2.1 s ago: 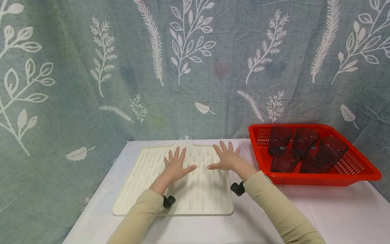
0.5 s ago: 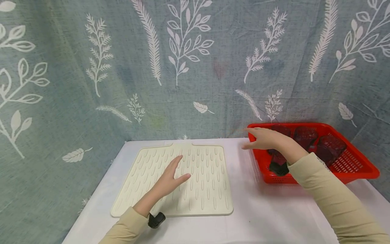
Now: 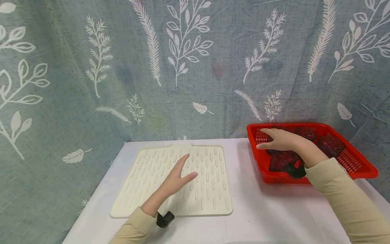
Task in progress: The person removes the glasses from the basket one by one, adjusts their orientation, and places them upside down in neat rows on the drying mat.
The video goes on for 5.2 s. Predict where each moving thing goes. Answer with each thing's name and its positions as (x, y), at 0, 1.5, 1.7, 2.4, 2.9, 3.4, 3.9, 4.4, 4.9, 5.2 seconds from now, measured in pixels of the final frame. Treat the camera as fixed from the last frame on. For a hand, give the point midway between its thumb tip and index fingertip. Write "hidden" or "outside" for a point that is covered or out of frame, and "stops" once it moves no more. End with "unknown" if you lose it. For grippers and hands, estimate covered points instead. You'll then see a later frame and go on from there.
translucent blue-gray glass: (281, 161) (281, 161) (281, 161) (280, 160) (284, 156) (287, 150) (288, 141) (277, 139) (261, 141) (252, 145)
left hand: (185, 162) (187, 160) (186, 160) (185, 161) (187, 159) (189, 159) (190, 159) (193, 158) (196, 158) (198, 158)
right hand: (250, 138) (266, 152) (266, 153) (267, 153) (271, 150) (274, 140) (277, 128) (270, 123) (258, 125) (252, 129)

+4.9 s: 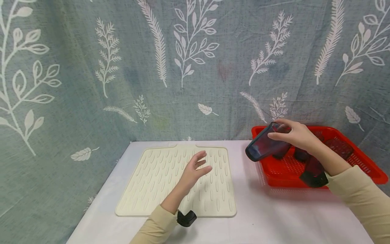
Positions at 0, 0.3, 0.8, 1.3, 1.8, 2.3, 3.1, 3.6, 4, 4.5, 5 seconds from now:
translucent blue-gray glass: (267, 142) (259, 145) (249, 153) (241, 158) (237, 159) (234, 159) (230, 158) (227, 158) (224, 159) (222, 158) (213, 155)
left hand: (201, 158) (202, 159) (209, 162) (214, 164) (214, 163) (212, 162) (209, 160) (205, 157) (202, 152) (202, 148) (197, 145)
right hand: (264, 127) (258, 131) (249, 138) (243, 144) (242, 145) (240, 146) (236, 147) (233, 152) (231, 157) (228, 161) (232, 160)

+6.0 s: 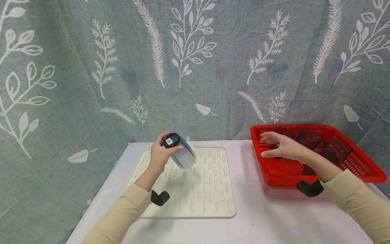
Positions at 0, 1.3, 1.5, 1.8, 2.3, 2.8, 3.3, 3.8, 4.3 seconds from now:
translucent blue-gray glass: (180, 150) (156, 149) (154, 149) (151, 152) stops
left hand: (169, 139) (146, 137) (145, 137) (141, 139) (139, 141) stops
right hand: (253, 144) (269, 134) (271, 134) (271, 134) (272, 133) (271, 131) (271, 130) (273, 128) (273, 131)

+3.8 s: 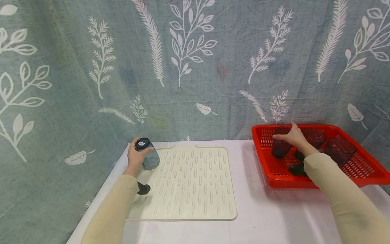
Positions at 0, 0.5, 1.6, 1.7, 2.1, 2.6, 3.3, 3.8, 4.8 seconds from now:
translucent blue-gray glass: (282, 143) (282, 143) (283, 146) (283, 146) (282, 144) (285, 142) (289, 139) (289, 138) (273, 144)
left hand: (139, 142) (139, 142) (137, 141) (137, 141) (135, 142) (134, 143) (130, 144) (137, 142) (167, 143)
right hand: (275, 128) (275, 131) (271, 137) (271, 136) (271, 134) (275, 130) (282, 126) (284, 124) (272, 130)

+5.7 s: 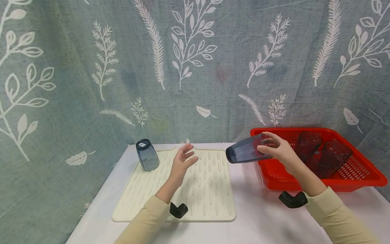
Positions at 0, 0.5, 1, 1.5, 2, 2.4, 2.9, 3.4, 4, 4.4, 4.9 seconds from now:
translucent blue-gray glass: (249, 150) (241, 153) (235, 154) (233, 154) (230, 154) (227, 154) (224, 155) (221, 156) (218, 156) (217, 157) (213, 156)
left hand: (187, 150) (200, 154) (206, 156) (208, 155) (208, 154) (205, 153) (201, 149) (199, 147) stops
right hand: (253, 139) (244, 142) (241, 145) (239, 145) (238, 145) (236, 146) (229, 151) (225, 157) (222, 162) (222, 164) (224, 162)

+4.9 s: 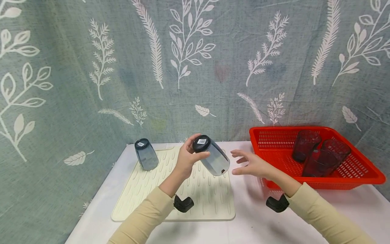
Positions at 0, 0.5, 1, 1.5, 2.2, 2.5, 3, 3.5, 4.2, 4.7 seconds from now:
translucent blue-gray glass: (212, 155) (204, 154) (194, 152) (186, 150) (179, 149) (177, 151) (176, 151) stops
left hand: (198, 143) (193, 143) (185, 140) (177, 137) (171, 137) (169, 138) (167, 139) stops
right hand: (223, 161) (229, 159) (238, 156) (253, 152) (268, 149) (274, 149) (286, 148) (296, 150) (305, 150) (310, 150)

